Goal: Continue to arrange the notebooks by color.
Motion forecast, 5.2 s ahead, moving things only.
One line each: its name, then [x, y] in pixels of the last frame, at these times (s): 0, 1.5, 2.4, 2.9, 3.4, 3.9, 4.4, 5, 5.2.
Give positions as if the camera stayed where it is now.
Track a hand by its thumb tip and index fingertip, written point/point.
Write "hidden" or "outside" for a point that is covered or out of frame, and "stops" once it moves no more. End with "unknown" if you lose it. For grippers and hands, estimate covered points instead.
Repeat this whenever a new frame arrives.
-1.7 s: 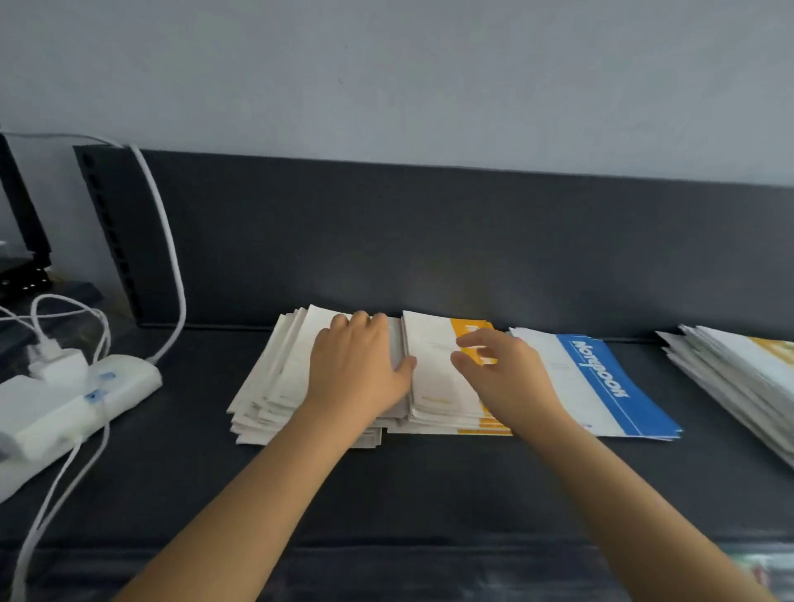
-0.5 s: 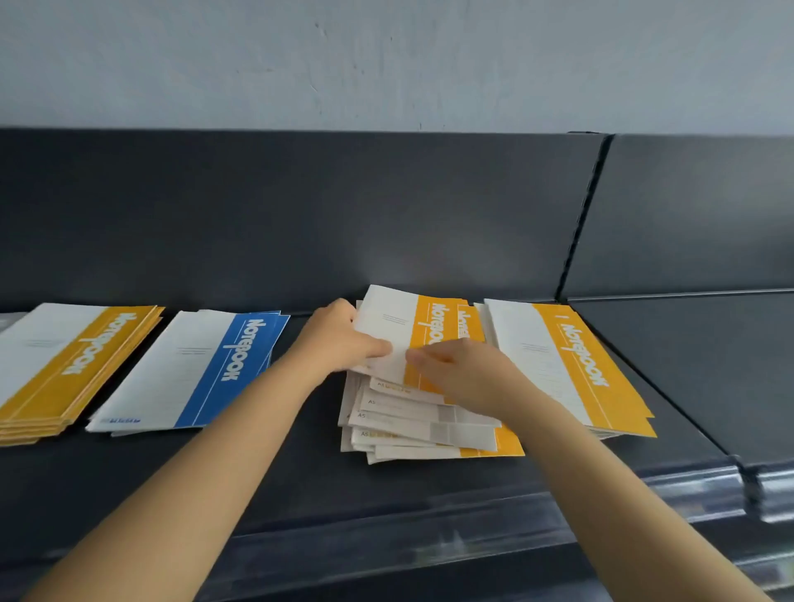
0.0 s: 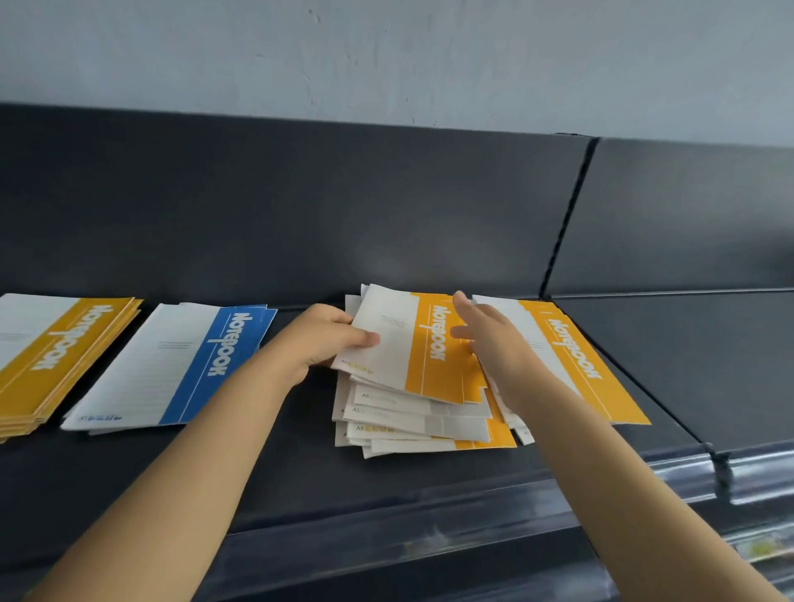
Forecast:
yellow and white notebook bunch: [412, 344] [234, 311] [82, 360] [68, 333] stops
yellow and white notebook bunch: [564, 357] [564, 357] [564, 357] [564, 357] [534, 353] [554, 350] [492, 310] [370, 311] [292, 316]
left hand: [379, 337]/[370, 332] [164, 277]/[173, 275] outside [271, 326]/[252, 309] [514, 355]/[473, 354] [541, 361]/[508, 363] [443, 292]/[451, 295] [333, 311]/[332, 301] [239, 312]/[250, 299]
right hand: [455, 288]/[457, 299] [230, 304]/[280, 266] [21, 331]/[86, 324] [328, 329]/[351, 325] [552, 359]/[603, 377] [606, 342]/[615, 343] [548, 312]/[553, 311] [401, 298]/[408, 296] [314, 298]/[340, 282]

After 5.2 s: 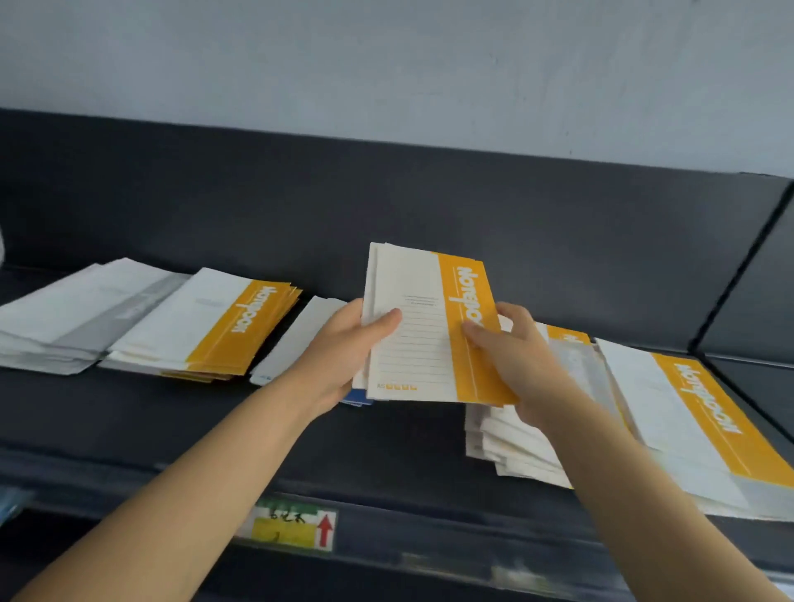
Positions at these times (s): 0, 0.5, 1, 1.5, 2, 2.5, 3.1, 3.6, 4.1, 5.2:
yellow and white notebook bunch: [432, 325] [208, 315] [237, 320] [224, 316] stops
gray and white notebook bunch: [583, 372] [583, 372] [583, 372] [583, 372] [549, 403] [515, 385] [521, 367] [445, 341] [217, 311] [109, 298]
left hand: [402, 313]/[409, 304] [158, 304]/[166, 279] [204, 306]/[195, 284] [313, 332]/[309, 298] [547, 380]/[505, 361] [519, 355]/[502, 345] [484, 340]/[490, 340] [421, 324]/[426, 307] [148, 280]/[155, 274] [165, 274]/[161, 243]
right hand: [466, 312]/[486, 301] [194, 299]/[251, 271] [233, 308]/[262, 303] [345, 324]/[369, 311] [583, 381]/[633, 414] [558, 364]/[570, 389] [552, 341]/[558, 358] [475, 331]/[470, 322] [201, 304]/[213, 287] [174, 290]/[179, 289]

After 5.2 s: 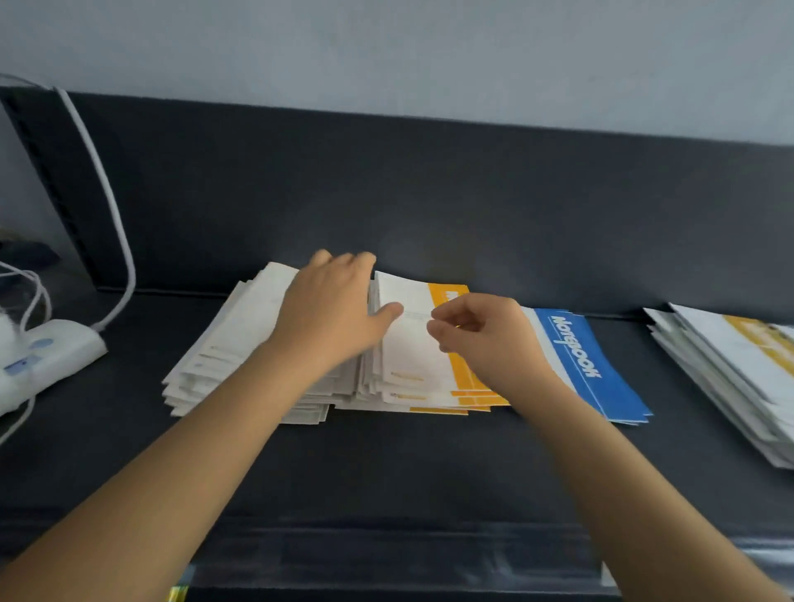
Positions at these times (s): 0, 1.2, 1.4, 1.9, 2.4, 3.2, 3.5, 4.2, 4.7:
yellow and white notebook bunch: [738, 360] [722, 367] [720, 360] [741, 370] [731, 339] [639, 349] [602, 350] [430, 315] [434, 326]
left hand: [405, 298]/[373, 260] outside/[742, 360] outside/[723, 324] outside/[773, 325] [790, 354]/[742, 293] [688, 366]/[643, 320] [595, 318]/[576, 285] [405, 311]/[394, 290] [480, 326]/[469, 295]
right hand: [430, 318]/[429, 315] outside outside outside outside [705, 345]/[720, 329] [665, 338]/[664, 337] [464, 311]/[481, 287] [490, 329]/[491, 323]

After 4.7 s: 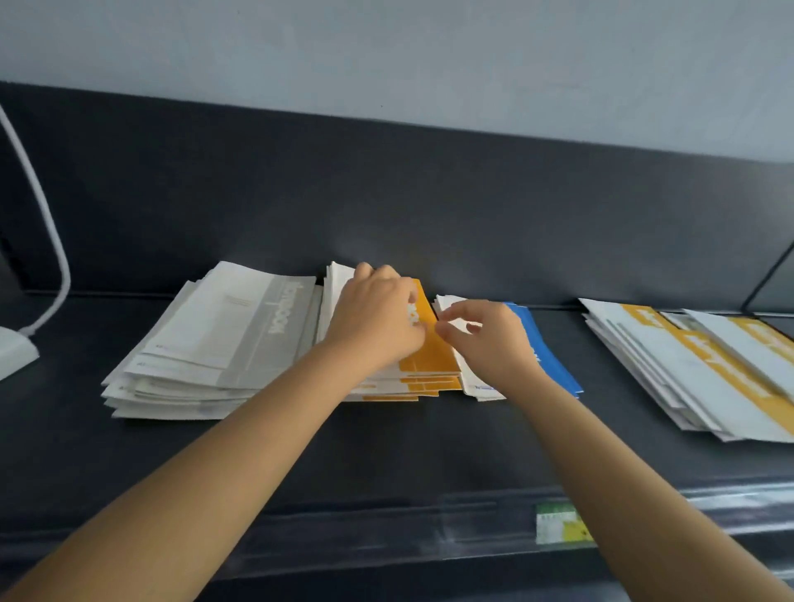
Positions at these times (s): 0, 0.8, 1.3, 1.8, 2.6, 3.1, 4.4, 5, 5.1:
yellow and white notebook bunch: [751, 350] [751, 350] [739, 348] [644, 332] [663, 323] [690, 327] [710, 313] [707, 320] [705, 323]
left hand: [427, 316]/[418, 288] [739, 366]/[692, 337] [750, 371]/[678, 343] [641, 342]/[633, 326] [690, 338]/[684, 332] [665, 318]/[640, 328] [648, 298]/[642, 308] [644, 314]/[639, 318] [661, 300]/[670, 309]
right hand: [437, 319]/[438, 314] [766, 361]/[791, 367] outside [726, 338]/[719, 336] [726, 325]/[702, 323] [762, 333]/[708, 320] [746, 301]/[743, 297] [735, 306]/[708, 299] [733, 306]/[716, 290]

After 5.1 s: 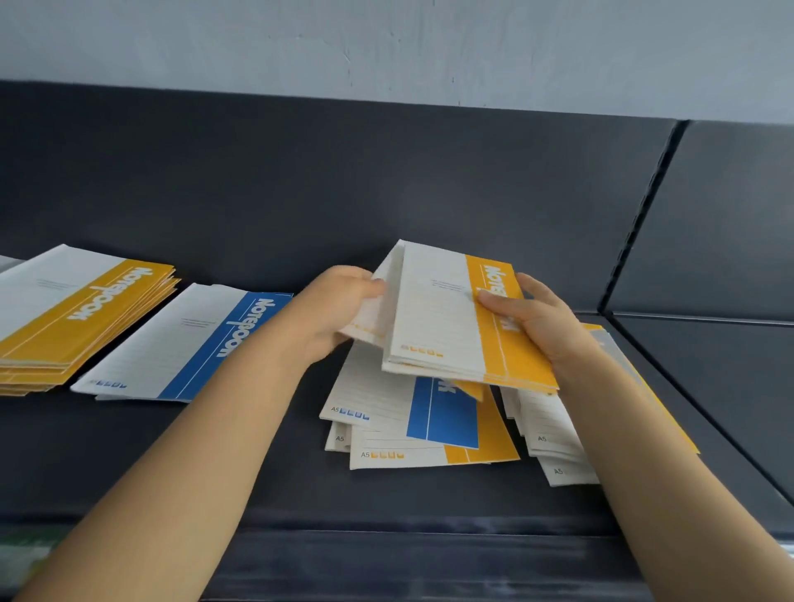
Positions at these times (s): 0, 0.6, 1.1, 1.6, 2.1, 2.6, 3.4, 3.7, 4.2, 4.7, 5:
yellow and white notebook bunch: [462, 317] [293, 298] outside [45, 310] [33, 302] stops
blue and white notebook: [407, 403] [407, 403] [407, 403] [407, 403] [407, 403] [403, 368] [198, 330] [182, 341] stops
yellow and white notebook bunch: [434, 454] [434, 454] [434, 454] [434, 454] [434, 454] [434, 454] [434, 454] [434, 454] [408, 387] [423, 379] [409, 376]
left hand: [383, 286]/[393, 297] [269, 274]/[279, 261] outside [42, 306]/[27, 244] [241, 326]/[223, 275] [406, 357]/[363, 330] [192, 323]/[196, 290] [214, 332]/[223, 323] [339, 355]/[312, 354] [396, 337]/[372, 318] [383, 333]/[364, 318]
right hand: [477, 294]/[499, 278] [328, 261]/[370, 250] [5, 236]/[39, 229] [87, 285]/[162, 276] [295, 318]/[331, 311] [411, 352]/[448, 355] [252, 317]/[274, 293] [230, 327]/[237, 319] [371, 359]/[430, 357] [397, 360]/[443, 352] [374, 360]/[416, 344]

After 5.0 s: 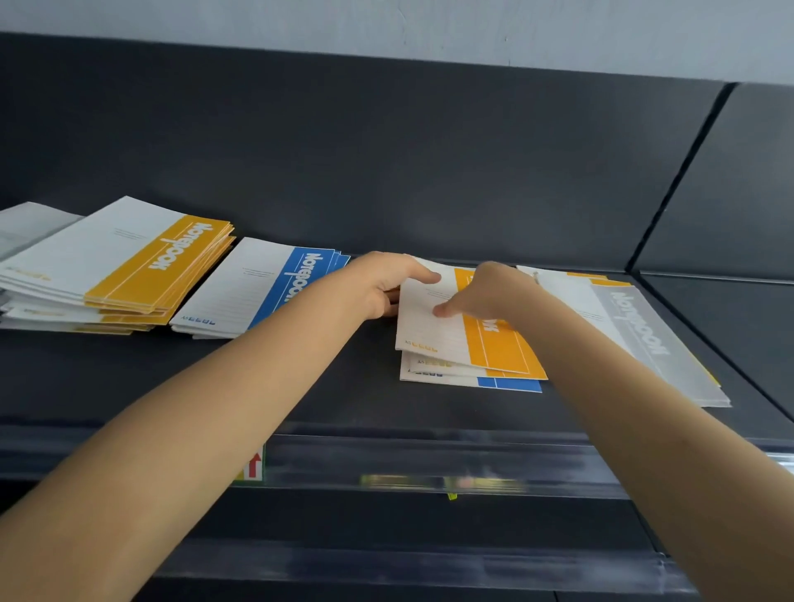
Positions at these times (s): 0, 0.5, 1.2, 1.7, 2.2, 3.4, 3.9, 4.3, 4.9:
yellow and white notebook bunch: [462, 323] [420, 238] [90, 240] [111, 254] [104, 245] stops
gray and white notebook: hidden [476, 320] [476, 320] [476, 320] [476, 320] [460, 286] [244, 229] outside [10, 267]
left hand: [439, 285]/[415, 272] [394, 240]/[399, 235] [113, 236]/[88, 226] [118, 245]/[120, 225] [260, 244]/[235, 219] [448, 272]/[439, 249] [162, 219]/[170, 190] outside outside
right hand: [432, 308]/[467, 295] [427, 224]/[479, 236] [143, 252]/[179, 243] [140, 259]/[177, 233] [290, 258]/[284, 266] [507, 254]/[512, 265] [247, 200]/[256, 203] outside outside

